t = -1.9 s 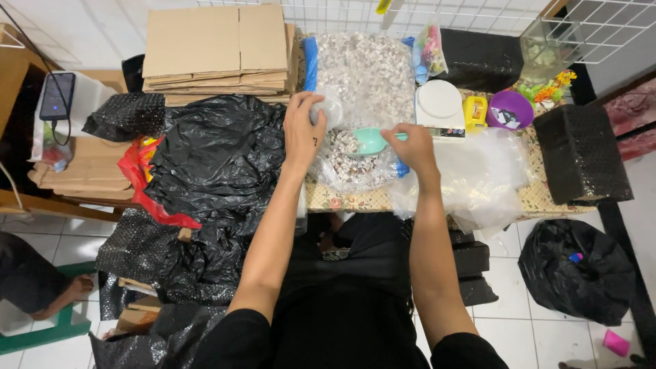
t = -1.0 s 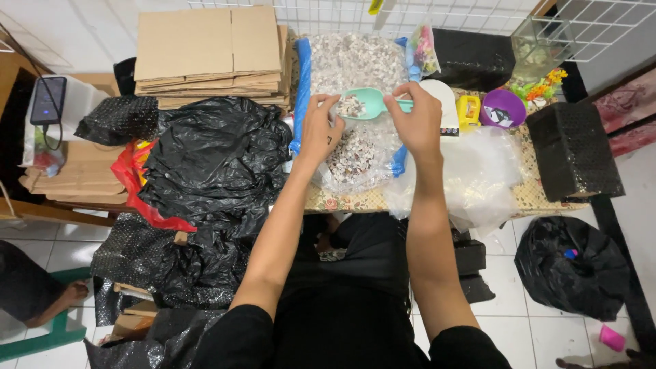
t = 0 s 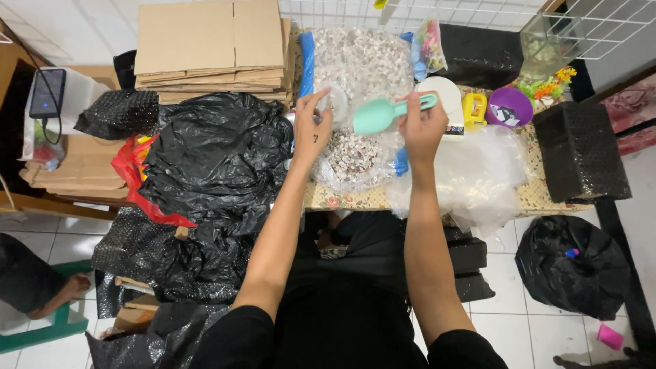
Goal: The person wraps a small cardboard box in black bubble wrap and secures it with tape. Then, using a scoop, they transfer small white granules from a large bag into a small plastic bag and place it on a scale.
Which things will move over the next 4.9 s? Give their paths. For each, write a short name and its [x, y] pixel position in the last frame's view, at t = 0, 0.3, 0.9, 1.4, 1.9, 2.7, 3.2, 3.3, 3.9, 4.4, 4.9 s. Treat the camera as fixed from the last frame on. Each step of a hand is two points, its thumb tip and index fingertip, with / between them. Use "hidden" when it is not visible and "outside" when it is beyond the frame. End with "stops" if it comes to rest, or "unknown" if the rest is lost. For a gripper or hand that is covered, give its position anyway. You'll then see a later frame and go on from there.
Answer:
mint green plastic scoop: [383, 114] [383, 122] [382, 131] [377, 118] [371, 133] [371, 95] [373, 95] [383, 102] [350, 138] [393, 138] [363, 138]
left hand: [327, 112]/[329, 91] [335, 123]/[339, 108] [331, 115]/[331, 107] [320, 117]/[326, 103] [326, 120]/[330, 102] [328, 117]/[329, 102] [326, 117]/[326, 105] [327, 124]/[327, 104] [309, 128]/[311, 111] [310, 127]/[314, 118] [313, 132]/[314, 125]
right hand: [414, 91]/[405, 102] [394, 108]/[396, 114] [400, 112]/[399, 120] [393, 96]/[392, 108] [398, 113]/[394, 119] [409, 80]/[407, 85] [397, 89]/[394, 90] [416, 91]/[410, 95] [368, 112]/[372, 123] [418, 105]/[415, 115] [388, 118]/[386, 130]

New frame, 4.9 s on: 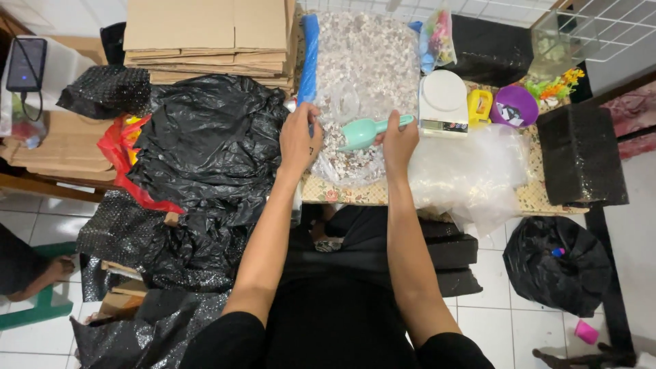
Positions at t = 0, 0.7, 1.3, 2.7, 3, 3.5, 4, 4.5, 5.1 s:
mint green plastic scoop: [366, 131] [388, 107] [367, 92] [372, 113] [371, 123] [383, 125] [354, 117] [380, 86] [392, 111]
small clear plastic bag: [343, 104] [340, 98] [342, 100] [341, 109] [338, 104] [335, 104] [330, 92] [340, 89] [350, 94]
left hand: [315, 122]/[317, 115] [340, 96]/[330, 86] [335, 96]/[337, 93] [340, 119]/[335, 89] [328, 115]/[329, 86] [324, 115]/[324, 92] [317, 102]/[318, 85] [328, 107]/[332, 86] [341, 110]/[345, 89]
right hand: [393, 112]/[390, 123] [431, 94]/[420, 103] [382, 82]/[382, 85] [394, 108]/[391, 111] [398, 103]/[393, 114] [415, 101]/[409, 115] [356, 138]/[352, 129] [380, 119]/[379, 107] [400, 122]/[401, 115]

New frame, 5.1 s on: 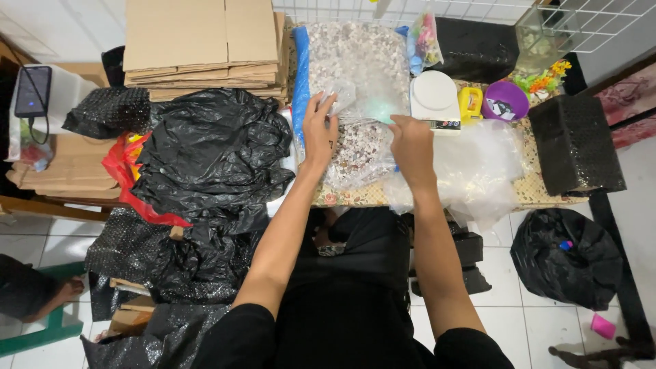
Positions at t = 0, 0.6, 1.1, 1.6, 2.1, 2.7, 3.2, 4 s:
mint green plastic scoop: [381, 113] [374, 137] [378, 128] [379, 130] [388, 114] [351, 96] [373, 125] [363, 136]
left hand: [331, 115]/[334, 94] [324, 115]/[325, 94] [332, 121]/[328, 90] [340, 112]/[334, 91] [327, 106]/[332, 89] [333, 114]/[326, 90] [327, 113]/[321, 89] [324, 110]/[319, 88]
right hand: [390, 122]/[390, 116] [387, 136]/[383, 137] [400, 104]/[397, 115] [407, 111]/[406, 113] [423, 98]/[419, 98] [364, 93]/[360, 92] [405, 99]/[397, 105] [385, 111]/[384, 115]

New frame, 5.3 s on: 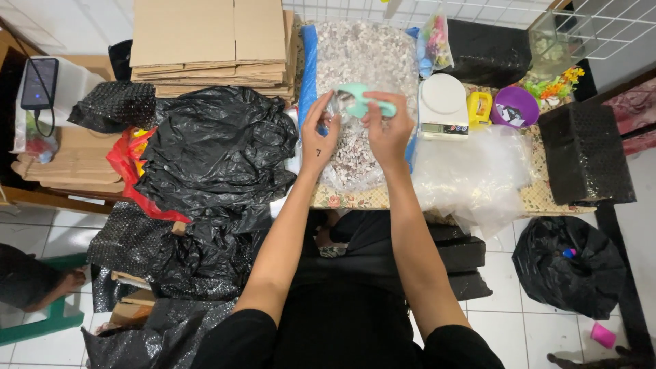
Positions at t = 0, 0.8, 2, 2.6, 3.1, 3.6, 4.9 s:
mint green plastic scoop: [359, 100] [372, 132] [375, 139] [396, 117] [356, 98] [388, 122] [386, 118]
left hand: [338, 115]/[333, 90] [334, 114]/[325, 86] [333, 112]/[326, 86] [335, 113]/[328, 88] [332, 112]/[325, 88] [328, 115]/[319, 86] [317, 118]/[316, 86]
right hand: [373, 100]/[372, 99] [392, 106]/[391, 110] [400, 112]/[396, 118] [440, 104]/[432, 107] [372, 100]/[374, 98] [421, 109]/[415, 108] [425, 100]/[412, 108]

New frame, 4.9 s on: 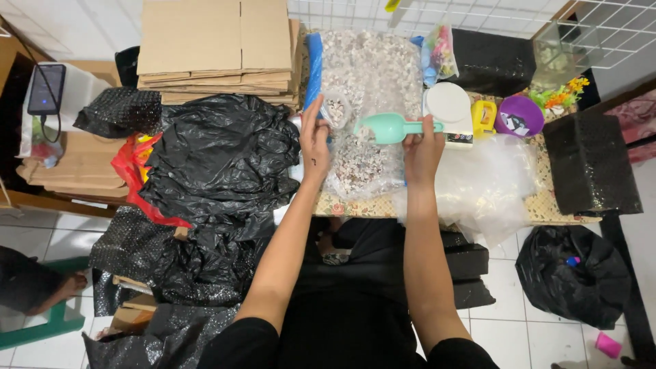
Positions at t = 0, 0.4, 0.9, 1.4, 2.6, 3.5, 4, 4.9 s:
mint green plastic scoop: [391, 128] [365, 104] [385, 124] [370, 153] [374, 105] [373, 148] [367, 150] [367, 150]
small clear plastic bag: [335, 111] [337, 111] [336, 112] [338, 112] [338, 112] [337, 94] [363, 95] [378, 103]
left hand: [322, 127]/[321, 96] [324, 129]/[325, 97] [323, 127]/[323, 97] [323, 127]/[323, 97] [322, 126]/[325, 98] [336, 89]/[328, 73] [356, 85]/[363, 64] [325, 132]/[331, 133]
right hand: [430, 111]/[416, 119] [396, 100]/[390, 99] [417, 113]/[408, 110] [392, 130]/[391, 136] [412, 102]/[405, 100] [404, 134]/[413, 125] [367, 115]/[384, 80] [398, 101]/[398, 100]

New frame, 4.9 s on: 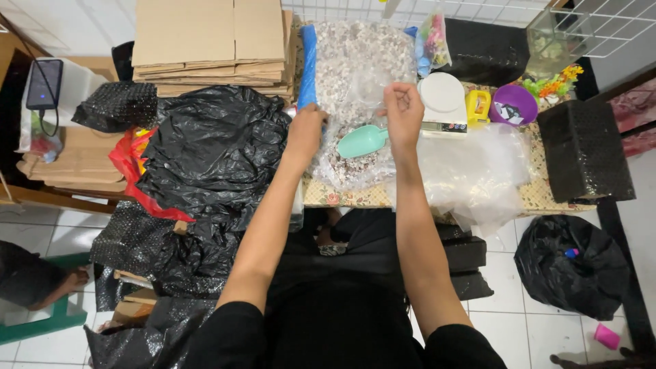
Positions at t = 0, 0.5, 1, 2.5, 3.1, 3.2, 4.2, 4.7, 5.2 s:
small clear plastic bag: [370, 90] [356, 103] [362, 103] [485, 83] [470, 79] stops
left hand: [319, 123]/[325, 123] [327, 124]/[326, 125] [362, 92]/[364, 89] [427, 77]/[433, 72] [415, 73]/[423, 70] [411, 75]/[419, 70] [374, 69]/[381, 62] [413, 88]/[423, 82] [425, 87]/[431, 81]
right hand: [389, 88]/[390, 87] [371, 98]/[372, 97] [379, 98]/[379, 97] [482, 87]/[482, 86] [485, 97]/[504, 85] [488, 101]/[508, 88] [439, 86]/[436, 80] [480, 107]/[478, 102] [495, 111]/[492, 105]

